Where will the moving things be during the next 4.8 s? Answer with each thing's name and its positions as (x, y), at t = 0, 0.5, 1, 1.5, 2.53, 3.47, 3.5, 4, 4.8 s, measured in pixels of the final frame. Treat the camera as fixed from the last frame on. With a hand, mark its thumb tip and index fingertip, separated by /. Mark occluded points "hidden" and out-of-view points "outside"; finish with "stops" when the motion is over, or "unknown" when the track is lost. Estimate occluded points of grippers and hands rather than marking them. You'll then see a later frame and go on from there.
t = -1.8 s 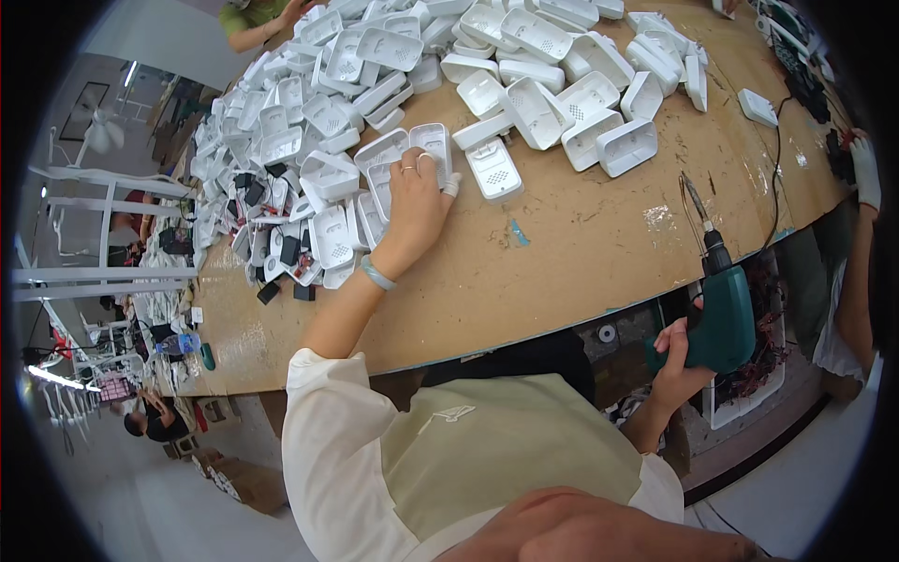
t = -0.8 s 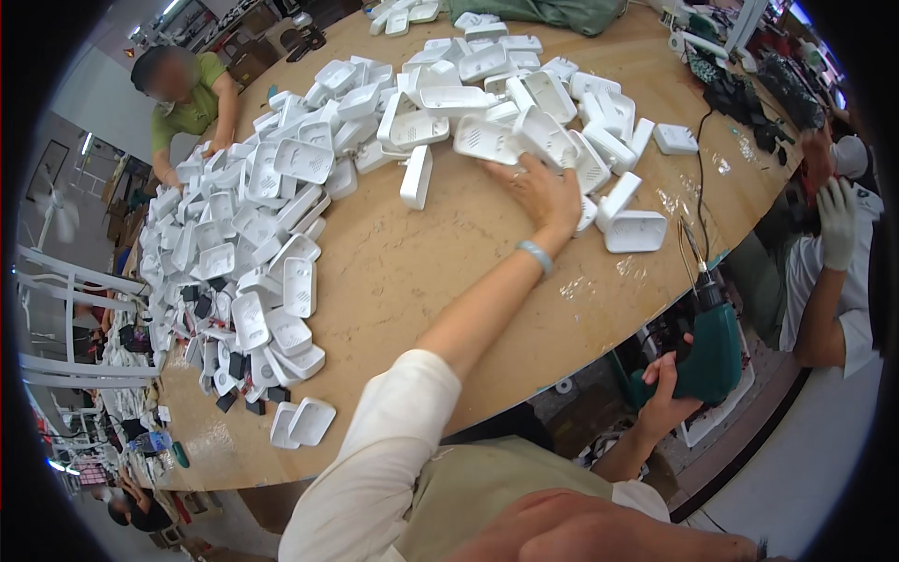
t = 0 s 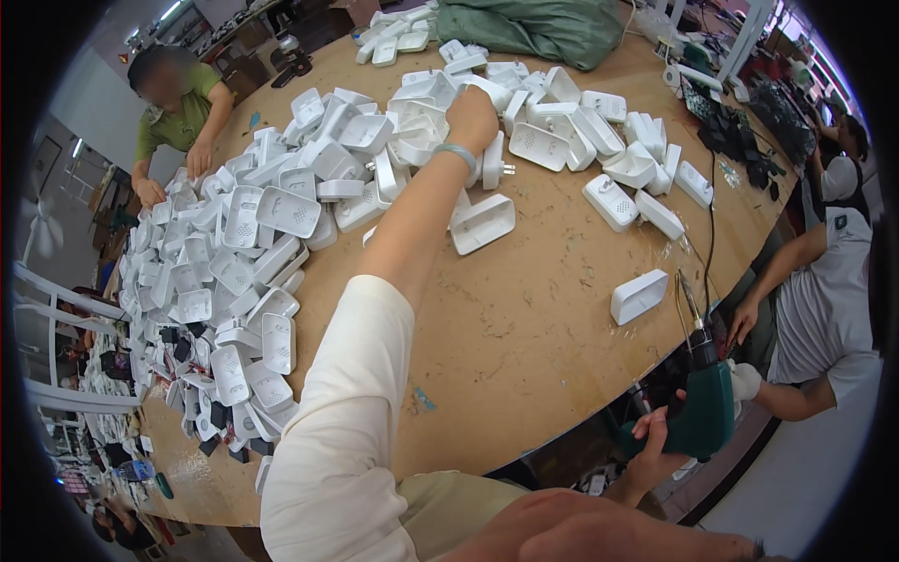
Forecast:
green soldering gun: (707, 405) (705, 390) (694, 410) (688, 401) (473, 505) (447, 461) (445, 461) (463, 469) (455, 479)
white plastic housing shell: (270, 475) (270, 475) (270, 475) (270, 475) (261, 489) (312, 464) stops
white faceplate with wired black battery: hidden hidden hidden hidden (209, 426) (209, 426) (209, 426) (225, 461) (227, 459)
left hand: (485, 110)/(473, 98) (297, 284)/(298, 272) (372, 161)/(378, 122) (254, 237)/(262, 214) (271, 498)/(246, 482) (252, 448)/(235, 441) (244, 441)/(225, 437) (227, 482)/(231, 470) (210, 461)/(217, 457)
right hand: (658, 410)/(683, 388) (661, 397)/(685, 375) (645, 419)/(669, 394) (638, 416)/(658, 390) (444, 515)/(444, 493) (433, 487)/(429, 460) (430, 487)/(426, 460) (439, 491)/(441, 463) (434, 499)/(430, 472)

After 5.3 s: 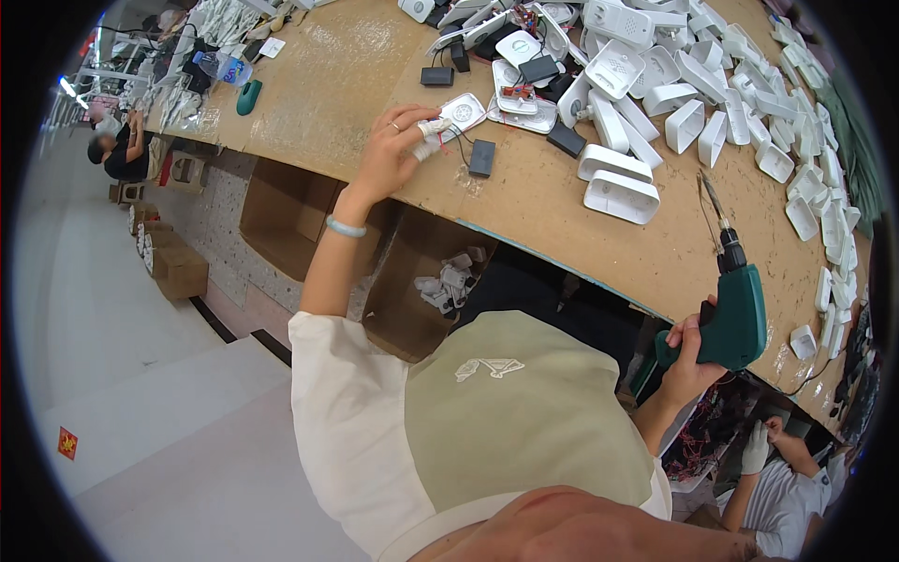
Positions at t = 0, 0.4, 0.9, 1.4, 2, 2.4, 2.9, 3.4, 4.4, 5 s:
green soldering gun: (737, 312) (730, 315) (672, 320) (643, 297) (641, 295) (640, 295) (641, 295) (641, 296) (658, 318) (650, 299)
white faceplate with wired black battery: (452, 121) (461, 118) (526, 199) (523, 218) (524, 219) (524, 221) (524, 221) (523, 221) (523, 222) (530, 231)
left hand: (422, 145)/(442, 122) (428, 146)/(448, 132) (562, 220)/(568, 206) (582, 209)/(581, 196) (582, 212)/(581, 197) (581, 213)/(581, 199) (581, 214)/(580, 201) (582, 215)/(580, 202) (580, 217)/(581, 203) (590, 206)/(589, 191)
right hand: (692, 316)/(715, 294) (683, 322)/(705, 301) (638, 328)/(639, 330) (624, 314)/(639, 297) (625, 313)/(639, 295) (626, 314)/(642, 292) (627, 314)/(643, 292) (627, 315)/(642, 293) (630, 334)/(640, 323) (629, 318)/(639, 307)

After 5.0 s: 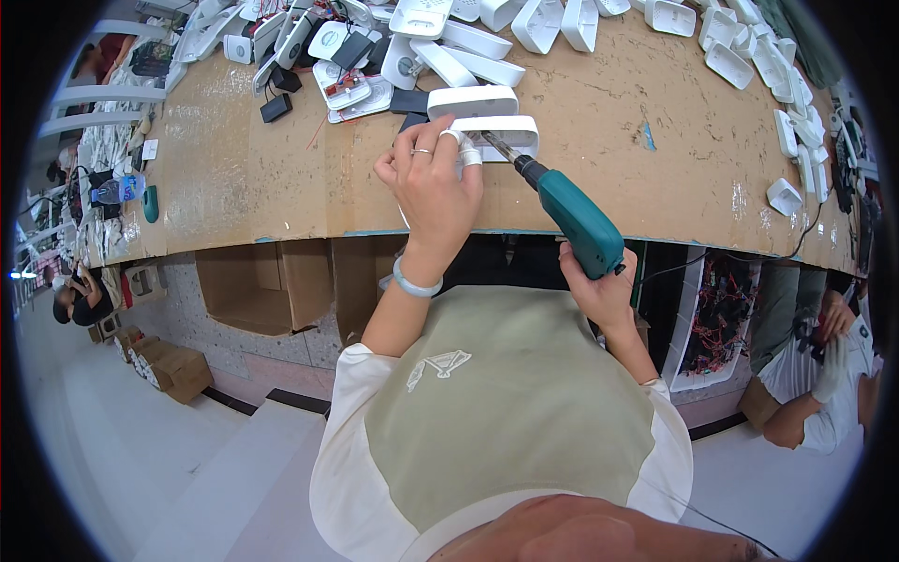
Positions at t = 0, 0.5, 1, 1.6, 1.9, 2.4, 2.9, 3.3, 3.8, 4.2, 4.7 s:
green soldering gun: (579, 221) (575, 217) (574, 216) (592, 225) (612, 241) (576, 215) (578, 216) (594, 225) (656, 254) (659, 245) (688, 241)
white plastic housing shell: (494, 138) (494, 138) (494, 138) (494, 138) (494, 138) (494, 138) (494, 138) (494, 138) (476, 188) (378, 264) hidden
white faceplate with wired black battery: (405, 215) (403, 214) (403, 214) (404, 212) (404, 211) (404, 212) (404, 212) (406, 212) (401, 200) (381, 292) hidden
left hand: (466, 155)/(457, 140) (464, 158)/(457, 143) (465, 159)/(458, 143) (465, 158)/(459, 143) (466, 159)/(459, 143) (468, 154)/(460, 140) (469, 157)/(461, 140) (469, 158)/(461, 141) (441, 204)/(437, 189) (371, 276)/(375, 270) (372, 241)/(360, 242)
right hand: (563, 250)/(569, 234) (562, 246)/(569, 223) (564, 245)/(569, 224) (573, 253)/(580, 236) (583, 267)/(588, 253) (565, 244)/(572, 222) (566, 245)/(571, 226) (574, 254)/(578, 237) (611, 270)/(618, 260) (612, 268)/(626, 240) (634, 254)/(649, 231)

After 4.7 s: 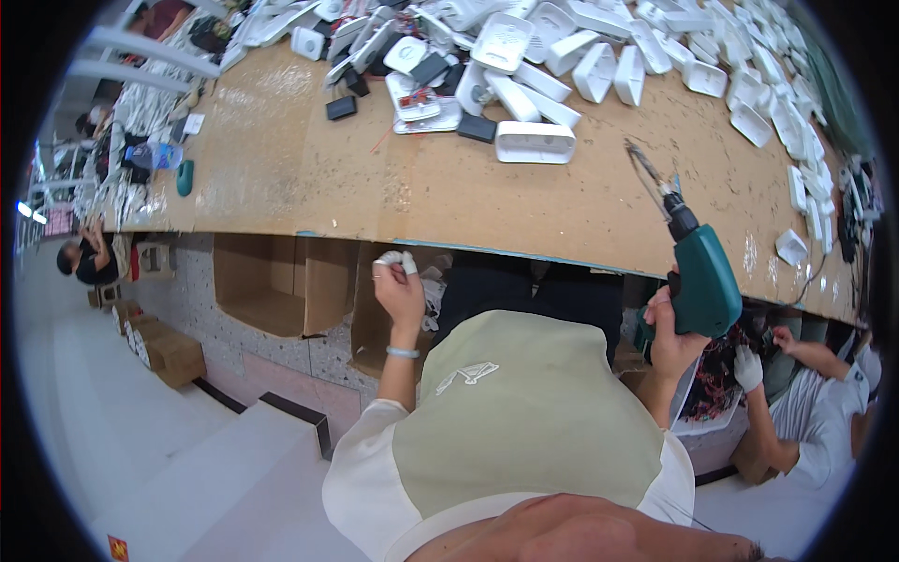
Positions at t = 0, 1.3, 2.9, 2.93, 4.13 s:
green soldering gun: (705, 278) (690, 269) (678, 275) (676, 274) (618, 255)
white faceplate with wired black battery: (413, 97) (373, 123) (466, 183) stops
left hand: (406, 259)/(395, 259) (361, 136)/(357, 133) (480, 211)/(483, 196) (481, 210)/(486, 195) (515, 173)/(524, 161)
right hand: (657, 288)/(672, 268) (646, 286)/(665, 259) (637, 293)/(646, 275) (636, 292)/(644, 276) (599, 278)/(609, 264)

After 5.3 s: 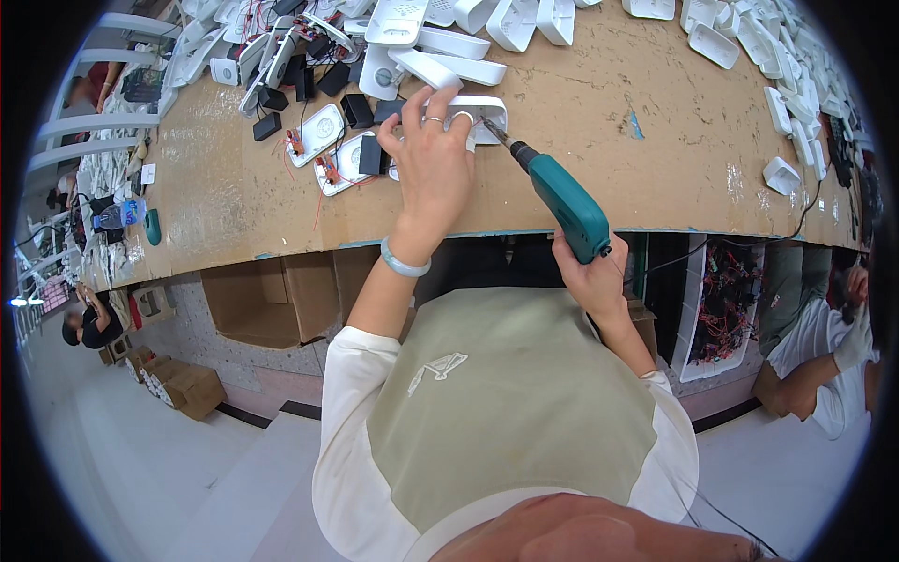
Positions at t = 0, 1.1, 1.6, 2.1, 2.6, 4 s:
green soldering gun: (569, 205) (623, 239) (619, 241) (619, 240) (618, 239) (625, 236)
white plastic housing shell: (472, 119) (466, 125) (466, 125) (466, 125) (466, 125) (494, 126)
white faceplate with wired black battery: (396, 169) (438, 153) (448, 162) (410, 160) (433, 172) (441, 154)
left hand: (458, 142)/(465, 130) (463, 166)/(451, 151) (439, 172)/(444, 150) (433, 174)/(438, 156) (447, 175)/(436, 155) (436, 170)/(446, 154)
right hand: (557, 234)/(566, 217) (588, 260)/(590, 259) (586, 264)/(588, 259) unknown

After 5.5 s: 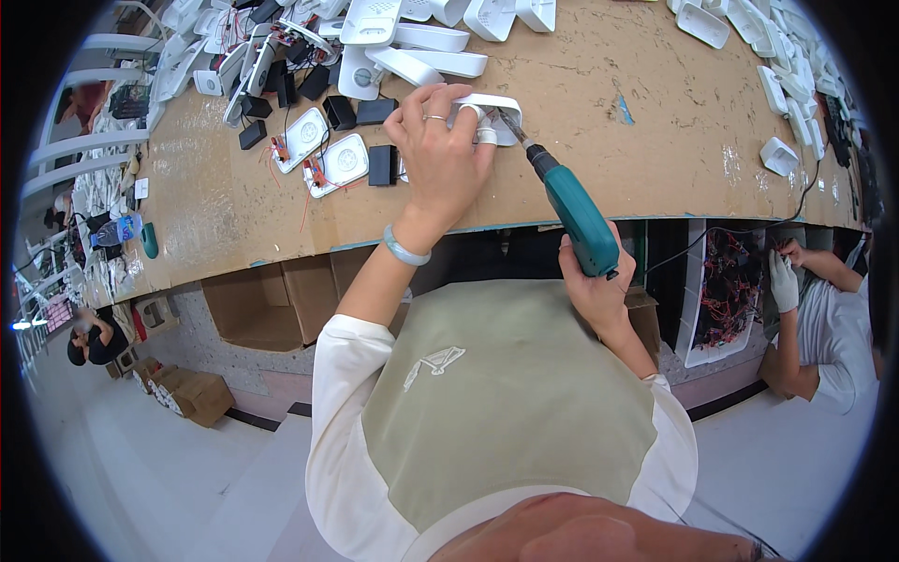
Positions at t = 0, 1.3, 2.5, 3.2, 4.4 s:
green soldering gun: (580, 219) (576, 212) (576, 213) (581, 218) (653, 216)
white plastic housing shell: (486, 118) hidden hidden (489, 119) (355, 282)
white faceplate with wired black battery: (407, 169) (407, 169) (407, 169) (407, 169) (379, 305)
right hand: (565, 241)/(578, 215) (560, 236)/(573, 213) (564, 240)/(576, 212) (568, 242)/(579, 216) (603, 233)/(617, 204)

